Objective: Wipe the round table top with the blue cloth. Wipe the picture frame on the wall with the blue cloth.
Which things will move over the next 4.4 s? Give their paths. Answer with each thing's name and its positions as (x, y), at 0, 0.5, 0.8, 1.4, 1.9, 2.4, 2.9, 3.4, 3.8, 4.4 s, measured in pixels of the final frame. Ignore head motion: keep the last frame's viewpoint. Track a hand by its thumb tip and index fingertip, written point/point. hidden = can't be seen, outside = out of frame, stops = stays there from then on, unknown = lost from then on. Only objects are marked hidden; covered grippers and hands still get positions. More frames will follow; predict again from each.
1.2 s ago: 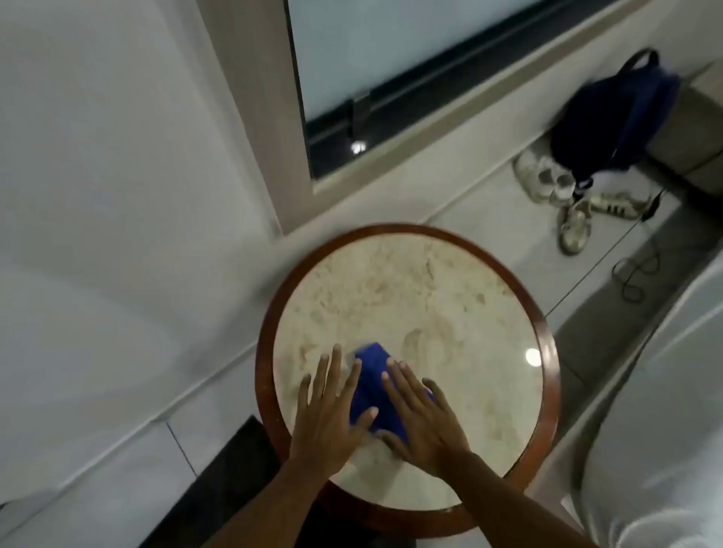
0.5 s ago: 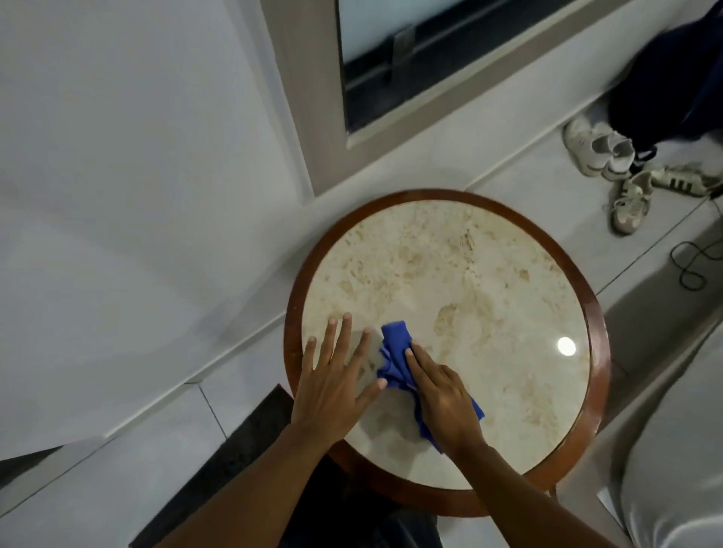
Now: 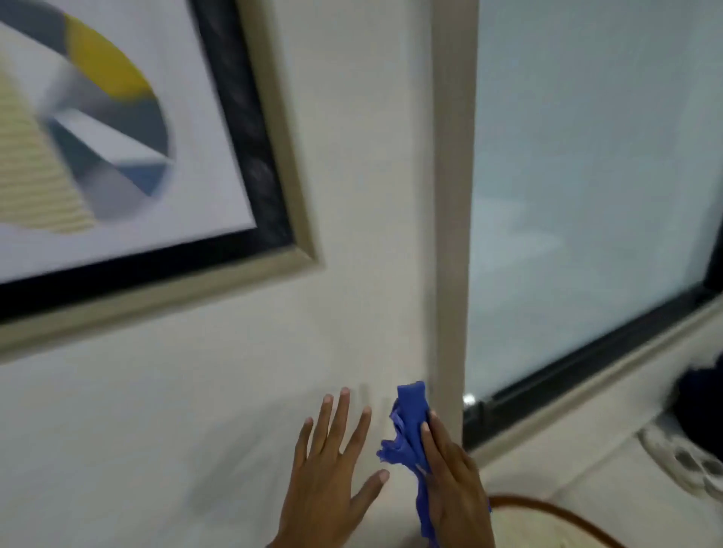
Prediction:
blue cloth: (418, 452) (273, 171) (261, 198) (229, 60) outside (263, 208) (211, 53) outside (239, 161) outside
left hand: (388, 464)/(367, 408) (194, 140)/(158, 56) (187, 146)/(149, 66) (183, 142)/(138, 63) (181, 149)/(135, 62) (175, 148)/(135, 62) (180, 152)/(137, 66) (176, 152)/(138, 70) (176, 145)/(137, 64) (184, 160)/(149, 80)
right hand: (422, 454)/(424, 422) (264, 186)/(268, 125) (231, 206)/(259, 150) (187, 43)/(225, 3) outside (225, 185)/(266, 169) (178, 66)/(224, 8) outside (203, 166)/(229, 108) outside

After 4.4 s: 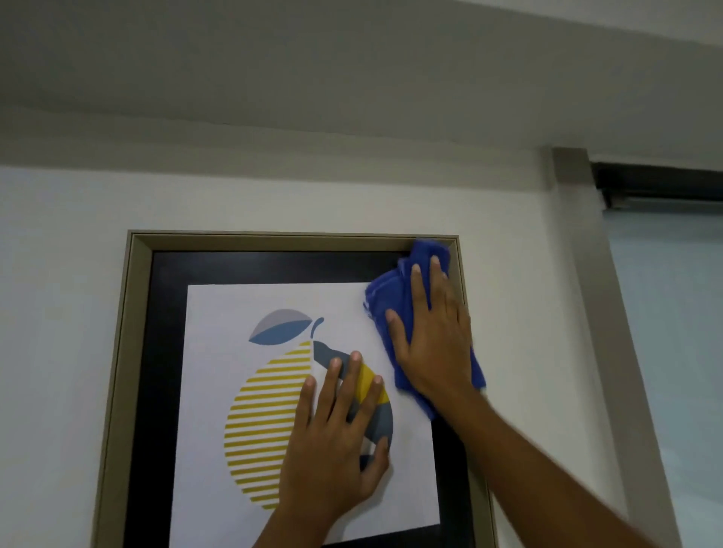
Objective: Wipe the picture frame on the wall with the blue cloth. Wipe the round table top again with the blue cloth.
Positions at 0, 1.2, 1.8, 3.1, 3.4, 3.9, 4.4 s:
blue cloth: (420, 322) (440, 476) (437, 461) (424, 316) (463, 497) outside hidden
left hand: (385, 443)/(373, 379) (385, 435)/(372, 373) (388, 440)/(374, 378) (386, 451)/(376, 390) (399, 467)/(381, 400) outside unknown
right hand: (392, 312)/(420, 269) (410, 465)/(437, 411) (407, 456)/(440, 405) (413, 300)/(432, 264) (441, 498)/(448, 437) outside unknown

